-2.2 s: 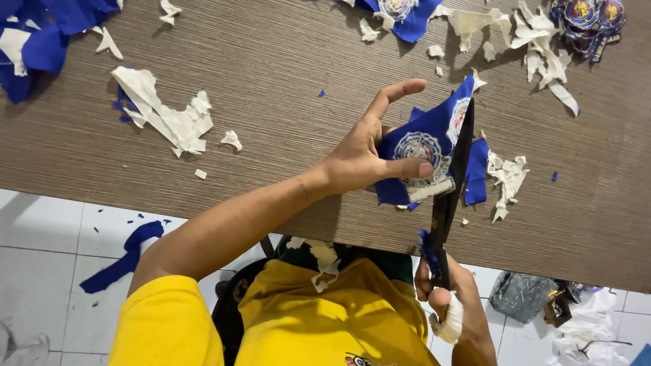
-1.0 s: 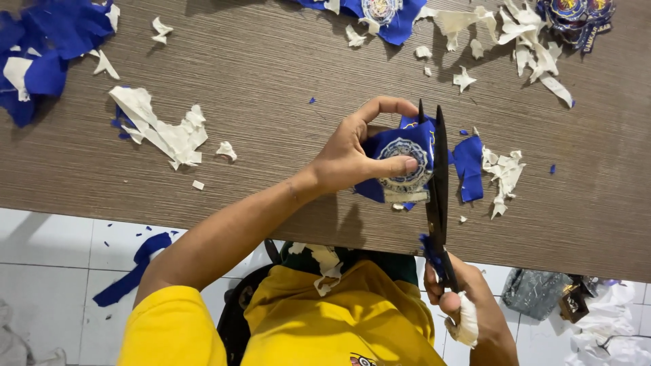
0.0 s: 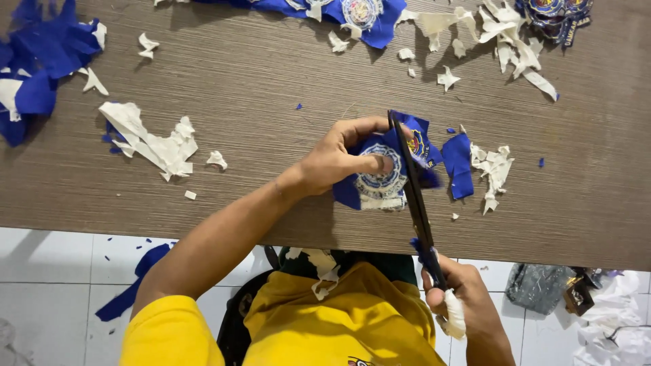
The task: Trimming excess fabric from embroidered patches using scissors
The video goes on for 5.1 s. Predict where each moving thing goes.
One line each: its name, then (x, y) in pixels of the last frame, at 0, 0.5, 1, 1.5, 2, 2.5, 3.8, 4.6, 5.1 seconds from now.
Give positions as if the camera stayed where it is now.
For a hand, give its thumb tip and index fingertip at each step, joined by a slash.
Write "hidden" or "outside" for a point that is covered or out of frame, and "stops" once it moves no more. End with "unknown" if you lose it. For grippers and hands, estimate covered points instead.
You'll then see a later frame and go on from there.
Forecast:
large black scissors: (421, 224) (448, 218) (444, 223) (422, 224) (420, 226) (418, 226) (422, 223) stops
blue fabric patch with white embroidered backing: (378, 173) (384, 126) (379, 98) (382, 109) (366, 101) (384, 118) (407, 133) (416, 133) (416, 134)
blue fabric piece with DAMKAR emblem: (419, 158) (400, 159) stops
left hand: (392, 164)/(411, 135) (386, 126)/(389, 99) (378, 126)/(371, 99) (377, 123)/(379, 113) (379, 116)/(375, 97) (393, 132)/(389, 126) (400, 158)/(392, 140) (399, 163)/(405, 118) (396, 168)/(402, 127)
right hand: (426, 290)/(424, 286) (449, 282)/(440, 284) (460, 296)/(425, 278) (433, 293)/(418, 286) (436, 297)/(413, 284) (434, 296)/(412, 284) (441, 292)/(416, 283) (444, 299)/(415, 283) (447, 295)/(416, 282)

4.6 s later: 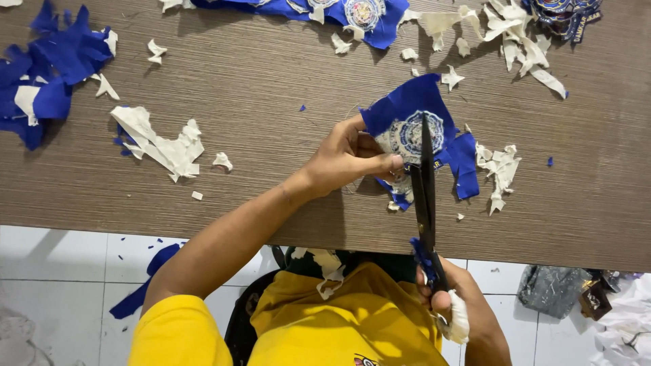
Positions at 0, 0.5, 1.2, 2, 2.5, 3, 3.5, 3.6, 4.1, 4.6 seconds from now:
blue fabric patch with white embroidered backing: (415, 132) (415, 133) (415, 135) (415, 138) (409, 146) (395, 159) (393, 165) (392, 165) (391, 164) (401, 164)
left hand: (399, 163)/(405, 118) (395, 168)/(402, 126) (398, 169)/(406, 135) (397, 172)/(403, 145) (397, 170)/(400, 149) (398, 175)/(401, 165) (401, 179)/(384, 180) (401, 179)/(380, 180) (401, 177)/(369, 179) (405, 181)/(404, 171)

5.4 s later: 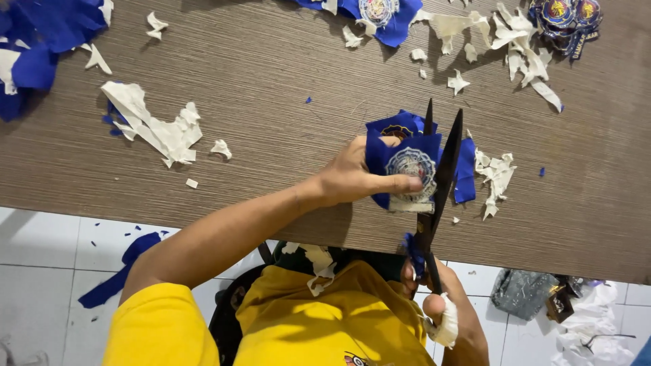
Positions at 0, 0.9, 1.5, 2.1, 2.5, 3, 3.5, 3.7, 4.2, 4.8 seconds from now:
large black scissors: (427, 222) (427, 222) (430, 223) (427, 223) (427, 219) (428, 218) (428, 215) (437, 219) (438, 230) (435, 228)
left hand: (418, 188)/(421, 165) (419, 190)/(419, 178) (413, 185)/(410, 175) (412, 173)/(411, 163) (413, 176)/(411, 169) (416, 179)/(413, 175) (420, 181)/(419, 178) (413, 173)/(418, 161) (413, 173)/(403, 159) (408, 186)/(412, 175)
right hand: (440, 300)/(406, 281) (426, 294)/(406, 280) (431, 293)/(417, 286) (440, 302)/(409, 282) (434, 297)/(410, 278) (430, 289)/(408, 275) (414, 277)/(408, 273) (442, 296)/(412, 278) (453, 309)/(425, 288) (451, 308)/(432, 293)

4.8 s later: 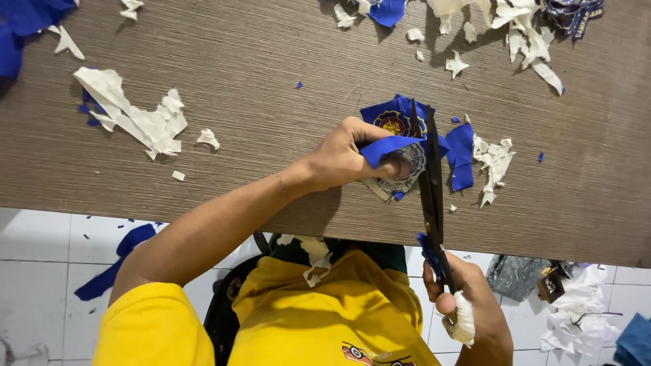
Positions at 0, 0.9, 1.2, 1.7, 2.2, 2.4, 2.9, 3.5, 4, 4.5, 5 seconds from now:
blue fabric patch with white embroidered backing: (401, 162) (398, 165) (401, 169) (402, 169) (389, 170) (382, 174) (391, 166) (397, 172) (395, 174) (386, 175) (390, 174)
left hand: (406, 177)/(410, 164) (408, 175)/(401, 173) (407, 177)/(396, 175) (411, 176)/(415, 163) (397, 179)/(390, 179) (393, 183)/(386, 184) (401, 175)/(396, 168) (404, 179)/(405, 175) (402, 181)/(398, 181) (396, 188)/(385, 184) (404, 177)/(397, 180)
right hand: (449, 300)/(429, 283) (441, 296)/(427, 280) (440, 292)/(416, 276) (432, 288)/(410, 273) (434, 299)/(424, 284) (433, 304)/(422, 288) (440, 300)/(424, 286) (435, 293)/(407, 274) (433, 289)/(413, 276) (433, 297)/(422, 281) (440, 299)/(417, 282)

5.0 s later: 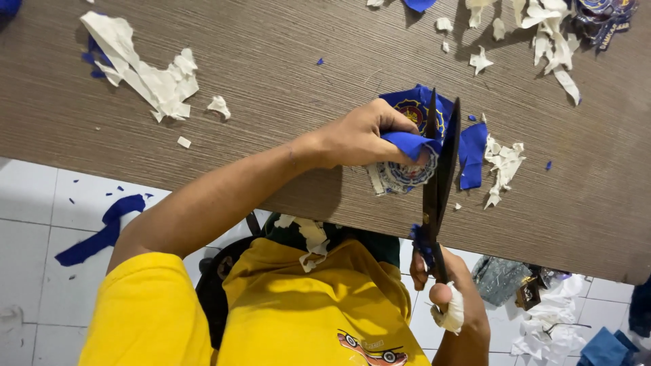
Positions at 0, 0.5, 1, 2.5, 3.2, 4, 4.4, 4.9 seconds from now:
large black scissors: (433, 210) (432, 199) (431, 200) (455, 195) (467, 208) (481, 204) (460, 194) (527, 179)
blue fabric patch with white embroidered backing: (410, 162) (410, 164) (409, 165) (427, 158) (421, 139) (432, 134) (427, 158) (437, 182)
left hand: (425, 165)/(417, 168) (425, 169)/(418, 172) (430, 166)/(427, 167) (428, 160)/(440, 150) (431, 131)/(425, 133) (428, 134)/(448, 109) (437, 135)/(447, 116) (433, 131)/(439, 142)
right hand: (445, 292)/(418, 275) (441, 283)/(410, 262) (436, 283)/(409, 265) (423, 245)/(423, 245) (437, 263)/(458, 261) (463, 256)/(460, 260) (433, 242)/(427, 238) (438, 202)/(455, 205)

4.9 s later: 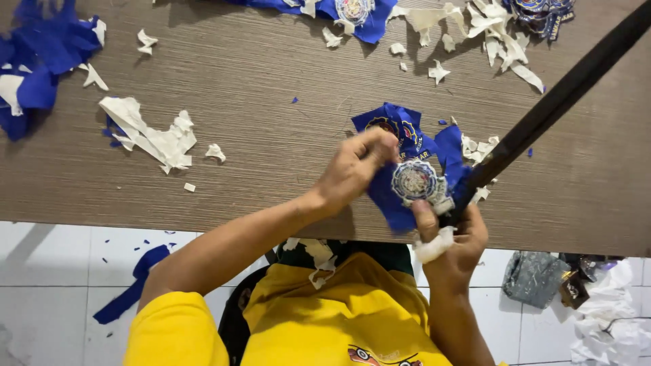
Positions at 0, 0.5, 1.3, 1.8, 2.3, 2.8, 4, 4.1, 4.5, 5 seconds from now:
large black scissors: (488, 168) (476, 172) (484, 169) (428, 256) (419, 252) (409, 245) (524, 216) (526, 215) (519, 214) (440, 237)
blue fabric patch with white embroidered backing: (411, 185) (404, 194) (416, 200) (411, 150) (410, 153) (423, 162) (429, 234) (432, 233) (420, 233) (399, 247)
left hand: (392, 141)/(401, 149) (399, 151)/(402, 156) (407, 181)/(414, 182) (377, 145)/(378, 152) (378, 153)/(379, 160) (378, 167)/(384, 173) (434, 228)/(437, 223) (422, 239)/(435, 214) (440, 244)/(435, 204) (418, 245)/(407, 223)
right hand: (415, 203)/(431, 203) (416, 215)/(430, 209) (418, 215)/(431, 208) (478, 333)/(436, 341) (483, 312)/(429, 319) (454, 312)/(429, 309) (429, 252)/(448, 259) (432, 245)/(447, 254) (422, 245)/(442, 258) (471, 340)/(426, 293)

